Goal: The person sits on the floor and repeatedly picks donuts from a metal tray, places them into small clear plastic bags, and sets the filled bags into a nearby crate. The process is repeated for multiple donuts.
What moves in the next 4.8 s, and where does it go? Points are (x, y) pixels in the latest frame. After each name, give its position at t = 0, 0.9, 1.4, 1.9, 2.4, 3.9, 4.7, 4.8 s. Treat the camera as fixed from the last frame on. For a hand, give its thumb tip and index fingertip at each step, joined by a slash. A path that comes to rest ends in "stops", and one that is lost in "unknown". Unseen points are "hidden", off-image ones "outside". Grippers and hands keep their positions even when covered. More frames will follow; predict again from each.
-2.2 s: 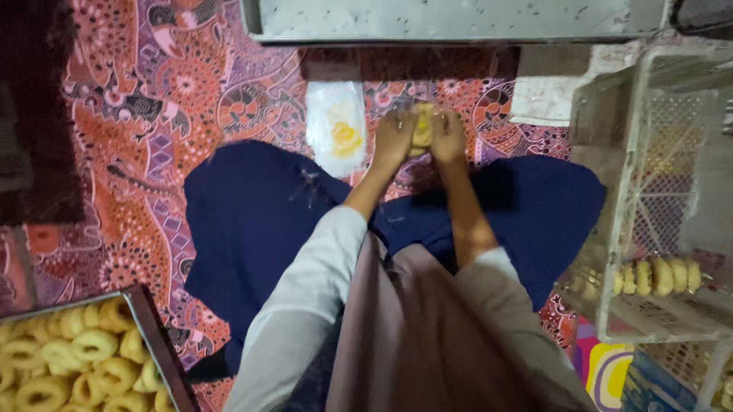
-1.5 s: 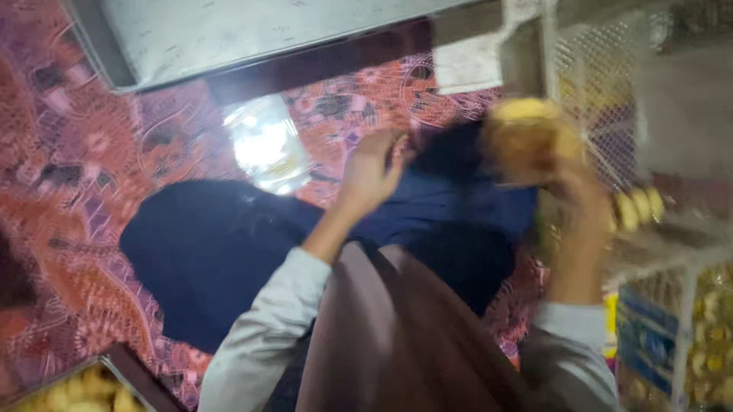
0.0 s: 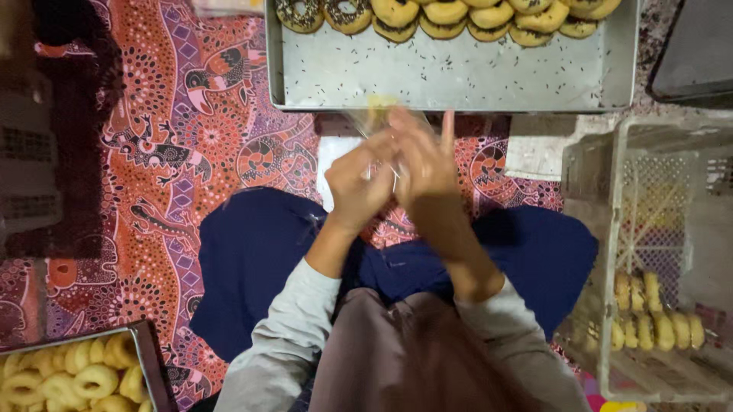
clear plastic bag with yellow logo: (387, 124) (308, 44) (289, 51) (296, 81) (341, 156) (323, 117) (282, 237) (279, 244)
chocolate sprinkle donut: hidden (369, 42) (328, 86) (388, 66) (380, 61) (334, 133) (277, 250) (272, 264)
left hand: (388, 151)/(389, 137) (267, 32)/(290, 17) (292, 50)/(308, 32) (312, 95)/(321, 105) (334, 157)/(330, 153) (268, 88)/(277, 72) (253, 231)/(265, 219) (251, 233)/(265, 222)
right hand: (400, 152)/(391, 116) (368, 60)/(389, 3) (337, 105)/(338, 55) (387, 82)/(395, 32) (359, 149)/(350, 142) (348, 160)/(352, 104) (287, 238)/(282, 229) (277, 258)/(275, 253)

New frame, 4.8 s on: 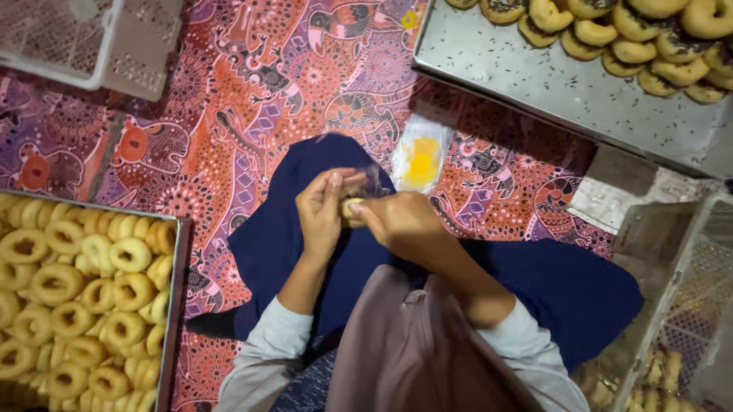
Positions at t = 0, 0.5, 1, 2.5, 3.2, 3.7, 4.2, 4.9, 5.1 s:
clear plastic bag with yellow logo: (360, 197) (364, 197) (352, 199) hidden (474, 183) stops
chocolate sprinkle donut: (354, 211) (365, 200) (356, 208) hidden (474, 183) stops
clear plastic bag with yellow logo: hidden hidden hidden (453, 120) (473, 54) (464, 38) (508, 42) (358, 200) (355, 192)
chocolate sprinkle donut: outside outside outside outside outside (541, 40) (522, 48) (355, 208) (355, 193)
left hand: (340, 177)/(354, 172) (348, 183)/(354, 178) (312, 182)/(329, 178) (447, 111)/(445, 84) (462, 24)/(455, 17) (456, 13)/outside (515, 110)/(481, 49) (340, 176)/(346, 172) (346, 180)/(350, 169)
right hand: (363, 206)/(362, 202) (378, 159)/(374, 138) (369, 192)/(358, 185) (472, 131)/(473, 117) (556, 18)/outside (516, 80)/(545, 35) (496, 77)/(535, 33) (359, 199)/(360, 192) (359, 187)/(347, 160)

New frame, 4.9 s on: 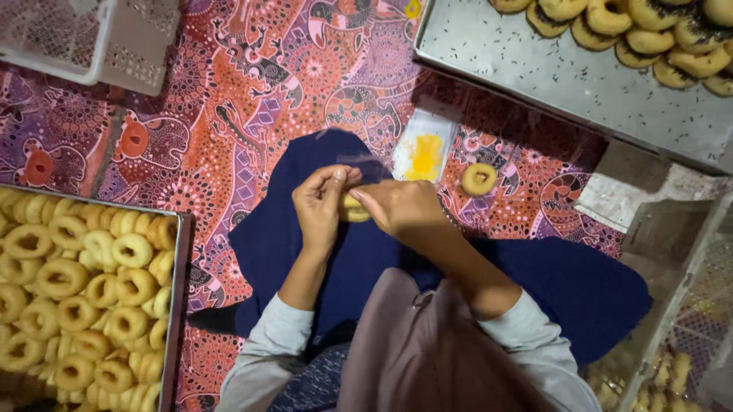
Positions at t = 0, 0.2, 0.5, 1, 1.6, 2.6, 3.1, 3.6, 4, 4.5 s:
clear plastic bag with yellow logo: (360, 195) (356, 187) (353, 183) (352, 181) (359, 188) (392, 175) hidden hidden hidden (486, 175)
chocolate sprinkle donut: (356, 205) (357, 189) (350, 191) (350, 187) (359, 190) (393, 175) hidden hidden hidden (486, 175)
clear plastic bag with yellow logo: hidden hidden hidden hidden hidden hidden (429, 144) (459, 121) (468, 87) (409, 52)
left hand: (341, 170)/(348, 166) (347, 174)/(351, 162) (334, 170)/(339, 157) (338, 177)/(341, 162) (334, 178)/(339, 180) (377, 185)/(373, 188) (424, 139)/(428, 133) (461, 112)/(465, 90) (450, 41)/(445, 29) (377, 29)/(400, 24)
right hand: (360, 194)/(362, 188) (360, 182)/(347, 155) (404, 137)/(400, 107) (410, 153)/(400, 137) (381, 171)/(366, 170) (407, 165)/(419, 145) (476, 136)/(502, 122) (479, 136)/(489, 106) (489, 87)/(490, 78) (543, 24)/outside

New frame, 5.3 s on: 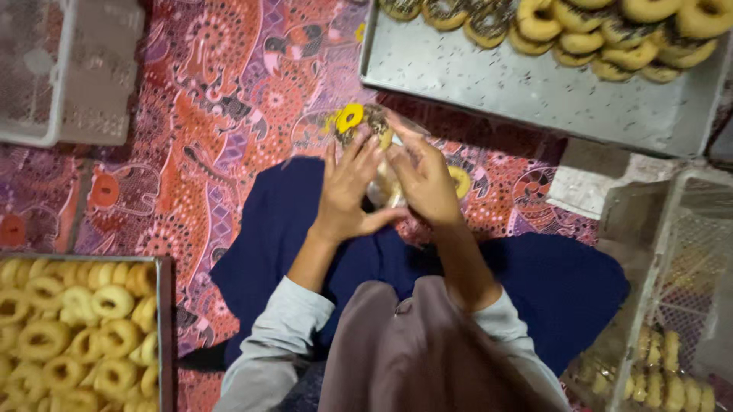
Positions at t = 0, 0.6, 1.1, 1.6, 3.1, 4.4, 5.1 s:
clear plastic bag with yellow logo: hidden hidden hidden hidden outside (708, 338) (708, 338)
chocolate sprinkle donut: hidden hidden hidden hidden outside (708, 338) (708, 338)
clear plastic bag with yellow logo: (457, 182) (457, 182) (457, 182) (457, 182) outside (692, 333) (692, 333)
chocolate sprinkle donut: (457, 182) (457, 182) (457, 182) (457, 182) outside (692, 333) (692, 333)
clear plastic bag with yellow logo: (364, 132) (312, 241) (326, 217) (309, 206) (711, 310) (677, 328) (677, 328)
chocolate sprinkle donut: (366, 128) (307, 244) (323, 225) (308, 207) (712, 310) (677, 328) (677, 328)
clear plastic bag with yellow logo: hidden hidden hidden hidden (378, 151) (425, 173) (432, 131)
left hand: (403, 205)/(376, 150) (297, 221)/(306, 215) (302, 233)/(291, 219) (283, 224)/(287, 229) (369, 135)/(363, 136) (469, 192)/(481, 186) (527, 197)/(527, 157)
right hand: (387, 152)/(387, 120) (309, 237)/(302, 225) (332, 239)/(325, 205) (341, 204)/(337, 205) (710, 307)/outside (489, 193)/(502, 174) (500, 199)/(522, 170)

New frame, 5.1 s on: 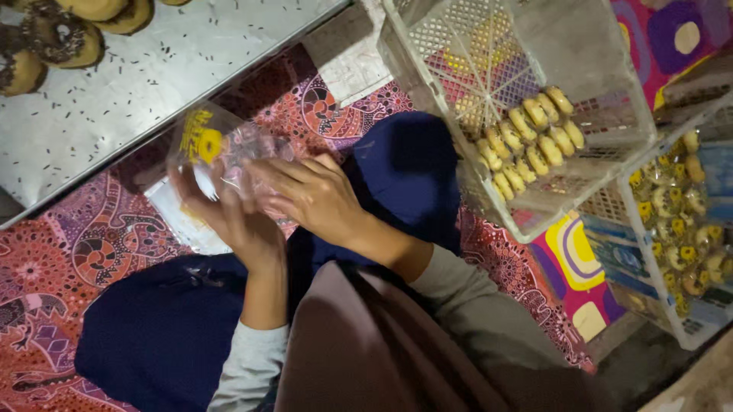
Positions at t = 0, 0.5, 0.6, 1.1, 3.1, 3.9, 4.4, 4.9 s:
clear plastic bag with yellow logo: (218, 149) (298, 128) (296, 145) (237, 179) hidden hidden hidden hidden
clear plastic bag with yellow logo: hidden hidden hidden hidden (210, 200) (109, 169) (64, 147) (80, 183)
chocolate sprinkle donut: hidden hidden hidden hidden hidden outside outside (54, 221)
left hand: (262, 198)/(224, 166) (297, 165)/(295, 152) (289, 166)/(286, 149) (250, 184)/(250, 179) (200, 196)/(194, 190) (59, 159)/(32, 156) (7, 157)/(32, 141) (6, 206)/(16, 139)
right hand: (275, 193)/(261, 156) (309, 172)/(304, 162) (302, 172)/(301, 158) (291, 191)/(274, 158) (222, 156)/(223, 131) (123, 152)/(107, 145) outside (147, 202)/(86, 151)

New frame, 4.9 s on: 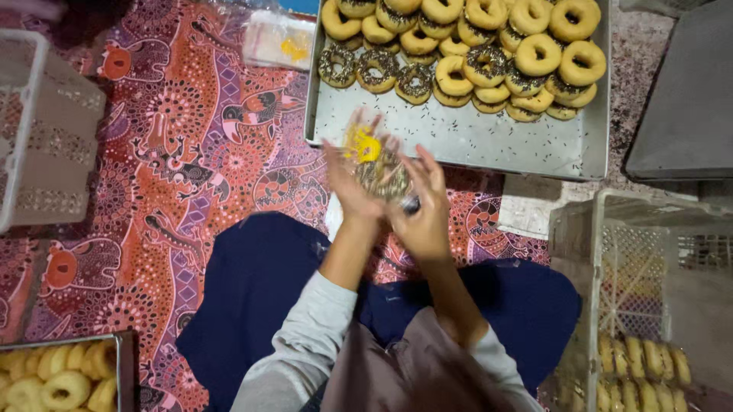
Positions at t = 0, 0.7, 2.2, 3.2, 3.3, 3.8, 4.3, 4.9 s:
clear plastic bag with yellow logo: (373, 160) (298, 291) (296, 269) hidden hidden hidden hidden (420, 230)
chocolate sprinkle donut: (384, 177) (289, 311) (293, 271) hidden hidden hidden hidden (420, 230)
clear plastic bag with yellow logo: hidden hidden (351, 226) (364, 202) (366, 225) (370, 228) (372, 225) (332, 178)
left hand: (331, 142)/(366, 115) (272, 283)/(284, 277) (276, 278)/(276, 286) (367, 206)/(351, 189) (361, 206)/(345, 192) (362, 227)/(363, 216) (372, 218)/(369, 217) (329, 182)/(309, 161)
right hand: (391, 197)/(402, 150) (305, 292)/(303, 282) (320, 265)/(320, 262) (385, 197)/(381, 195) (389, 204)/(384, 201) (385, 227)/(383, 214) (395, 223)/(391, 217) (356, 212)/(346, 193)

